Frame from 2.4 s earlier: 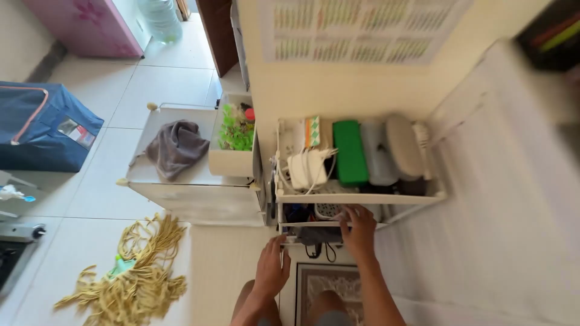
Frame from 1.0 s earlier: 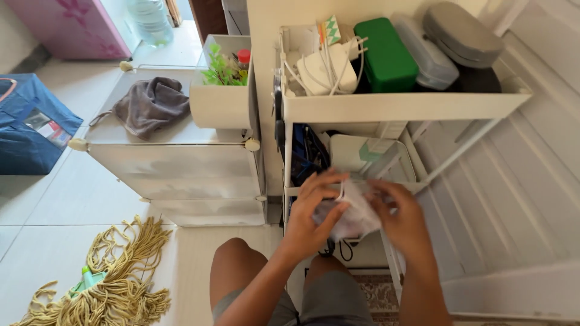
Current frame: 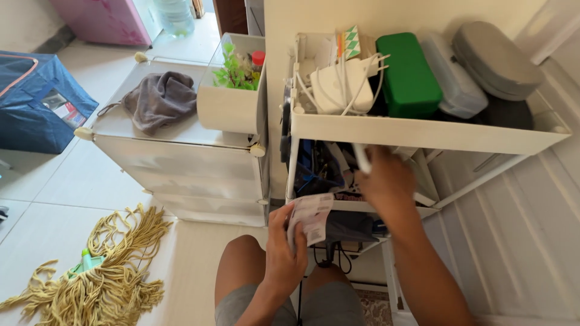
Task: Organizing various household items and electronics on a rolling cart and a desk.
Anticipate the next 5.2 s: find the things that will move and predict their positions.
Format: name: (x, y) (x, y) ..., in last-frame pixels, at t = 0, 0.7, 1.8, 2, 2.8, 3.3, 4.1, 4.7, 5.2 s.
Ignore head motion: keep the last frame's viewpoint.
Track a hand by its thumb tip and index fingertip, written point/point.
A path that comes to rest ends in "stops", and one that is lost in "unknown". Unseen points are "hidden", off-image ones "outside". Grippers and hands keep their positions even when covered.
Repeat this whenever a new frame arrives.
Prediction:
white perforated plastic basket: (385, 168) (410, 164) (377, 173) (376, 173) (384, 170) stops
small printed plastic packet: (311, 217) (385, 181) (339, 185) (339, 185) hidden hidden hidden hidden hidden
black pouch with blue zipper: (317, 168) (317, 168) (315, 154) (313, 153) (313, 151) (314, 152) (313, 156) (310, 154) (307, 156)
left hand: (297, 226)/(289, 205) (383, 168)/(382, 160) (315, 173)/(318, 167) (314, 168)/(312, 155) (318, 179)/(320, 170) (321, 179)/(320, 161) (318, 191)/(307, 178) (316, 187)/(311, 189) (318, 193)/(314, 195)
right hand: (352, 183)/(366, 160) (401, 156)/(399, 142) (356, 199)/(353, 150) (348, 203)/(344, 158) (340, 158)/(332, 155) (305, 119)/(312, 112) (321, 181)/(314, 170) (317, 170)/(320, 165) (319, 121)/(321, 114)

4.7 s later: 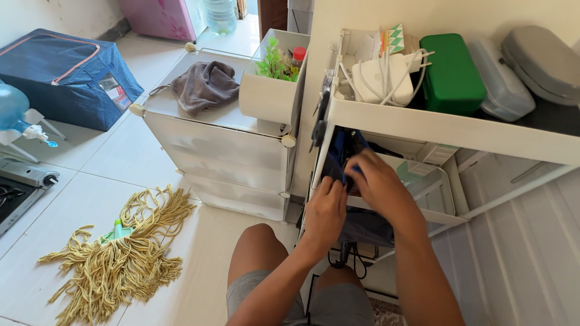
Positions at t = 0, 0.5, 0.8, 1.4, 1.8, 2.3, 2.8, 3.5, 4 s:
black pouch with blue zipper: (343, 156) (339, 157) (340, 157) (343, 168) (353, 155) stops
flat dark gray fabric bag: (367, 227) (367, 227) (367, 227) (367, 227) (367, 227) (367, 227) (383, 210) (358, 282) (343, 283)
small round jar with blue label: (411, 233) (411, 233) (411, 233) (411, 233) (411, 233) (411, 233) hidden hidden (419, 222)
left hand: (344, 188)/(340, 190) (346, 194)/(342, 196) (346, 192)/(340, 197) (349, 194)/(340, 194) (353, 197)/(340, 186) (351, 228)/(351, 217) (349, 223)/(348, 216) (344, 266)/(338, 269) (339, 269)/(322, 276)
right hand: (348, 172)/(351, 167) (354, 124)/(358, 118) (357, 119)/(356, 116) (333, 127)/(336, 118) (413, 185)/(415, 182) (389, 258)/(395, 244) (407, 232)/(407, 220) (387, 211)/(393, 209) (394, 206)/(395, 208)

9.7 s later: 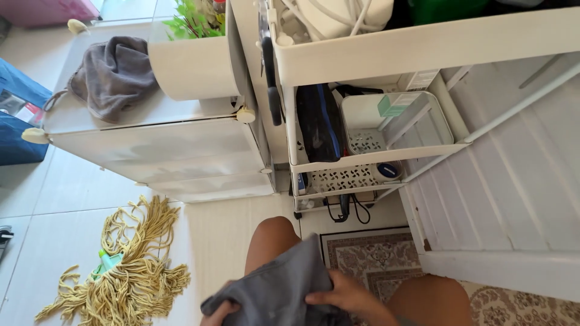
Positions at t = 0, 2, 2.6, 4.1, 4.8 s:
flat dark gray fabric bag: (276, 290) (300, 253) (353, 159) (344, 160) (340, 170)
left hand: (233, 301)/(244, 284) (275, 311)/(269, 282) (330, 162)/(330, 153) (340, 155)/(325, 145) (326, 159)/(320, 160)
right hand: (312, 293)/(311, 275) (340, 147)/(341, 151) (396, 236)/(395, 230) (335, 155)/(334, 152) (342, 152)/(342, 150)

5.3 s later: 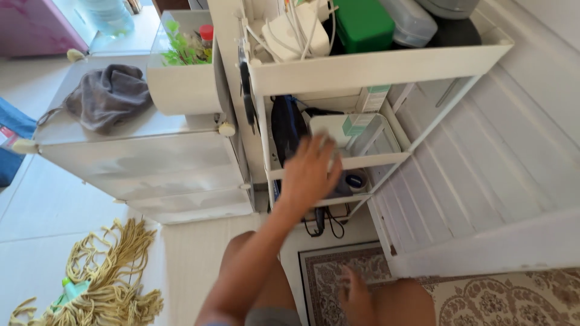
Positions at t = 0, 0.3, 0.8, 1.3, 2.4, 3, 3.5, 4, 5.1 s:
white perforated plastic basket: (358, 136) (358, 136) (356, 133) (356, 122) stops
black pouch with blue zipper: (288, 127) (278, 117) (289, 119) stops
black corded hair dryer: (319, 220) (319, 220) (319, 220) (319, 220) (319, 220) (339, 195) (351, 216) (375, 229) (388, 289)
left hand: (339, 156)/(330, 147) (324, 142)/(303, 129) (365, 145)/(321, 121) (344, 201)/(330, 210) (323, 230)/(328, 220) (315, 231)/(318, 221) (292, 309)/(291, 306) (347, 240)/(340, 222) (345, 230)/(334, 247)
right hand: (342, 283)/(344, 265) (335, 277)/(342, 255) (325, 289)/(332, 269) (324, 297)/(328, 278) (342, 295)/(338, 288) (328, 198)/(332, 196) (346, 268)/(352, 266) (370, 291)/(365, 286) outside

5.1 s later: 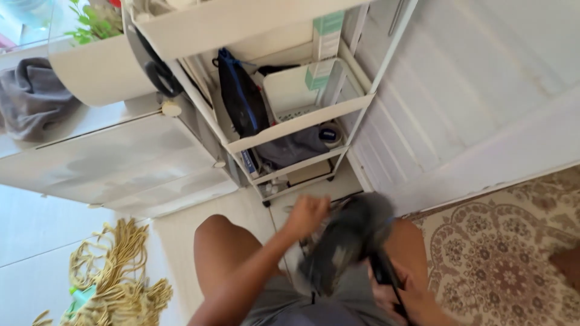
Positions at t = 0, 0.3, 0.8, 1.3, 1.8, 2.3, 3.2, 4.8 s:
black corded hair dryer: (349, 237) (345, 229) (332, 235) (338, 204) (325, 168) (313, 159) (315, 159) hidden
left hand: (328, 199)/(321, 217) (331, 204)/(313, 219) (322, 228)/(301, 243) (312, 218)/(314, 210) (312, 190)/(313, 186) (301, 156)/(302, 154) (311, 165)/(305, 161) (441, 12)/(405, 67)
right hand: (373, 302)/(370, 286) (368, 282)/(369, 263) (363, 289)/(362, 271) (334, 254)/(335, 248) (322, 199)/(322, 184) (316, 174)/(323, 164) (324, 214)/(325, 209) unknown

